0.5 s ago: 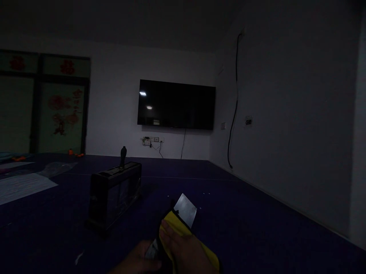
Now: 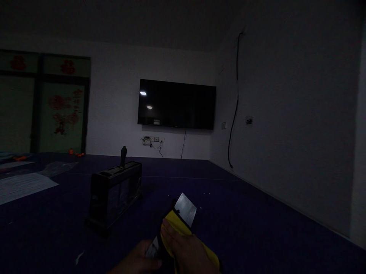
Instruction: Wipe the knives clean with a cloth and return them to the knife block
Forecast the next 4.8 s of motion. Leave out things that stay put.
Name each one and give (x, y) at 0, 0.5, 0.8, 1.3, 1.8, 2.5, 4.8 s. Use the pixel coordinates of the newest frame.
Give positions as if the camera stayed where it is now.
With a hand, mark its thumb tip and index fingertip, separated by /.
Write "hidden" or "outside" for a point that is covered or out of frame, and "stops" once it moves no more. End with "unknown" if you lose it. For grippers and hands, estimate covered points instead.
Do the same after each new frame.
steel cleaver: (177, 216) (176, 214) (169, 222) (170, 224) (170, 225) (170, 225) (165, 217)
yellow cloth with dark trim: (186, 237) (184, 240) (186, 234) (187, 233) (188, 232) (189, 231) (197, 232)
left hand: (162, 265)/(164, 260) (162, 263)/(162, 257) (160, 261)/(159, 256) (162, 264)/(161, 258) (162, 266)/(160, 262) (163, 265)/(160, 261) (156, 246)/(155, 249)
right hand: (179, 254)/(158, 231) (173, 258)/(154, 243) (182, 251)/(162, 228) (186, 248)/(166, 221) (188, 245)/(169, 218) (192, 241)/(175, 213) (192, 235)/(180, 223)

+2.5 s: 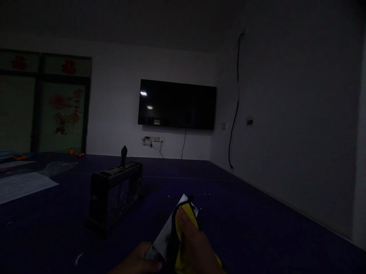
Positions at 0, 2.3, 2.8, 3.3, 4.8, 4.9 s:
steel cleaver: (170, 226) (165, 217) (160, 210) (155, 202) (120, 146) (121, 146)
yellow cloth with dark trim: (189, 232) (197, 233) (194, 238) (195, 237) (197, 242) (197, 242)
left hand: (163, 266)/(160, 262) (156, 247)/(155, 250) unknown
right hand: (192, 242)/(175, 214) (192, 235)/(180, 224) (184, 247)/(176, 235) (180, 246)/(171, 237) (176, 248)/(170, 247) (177, 249)/(170, 247)

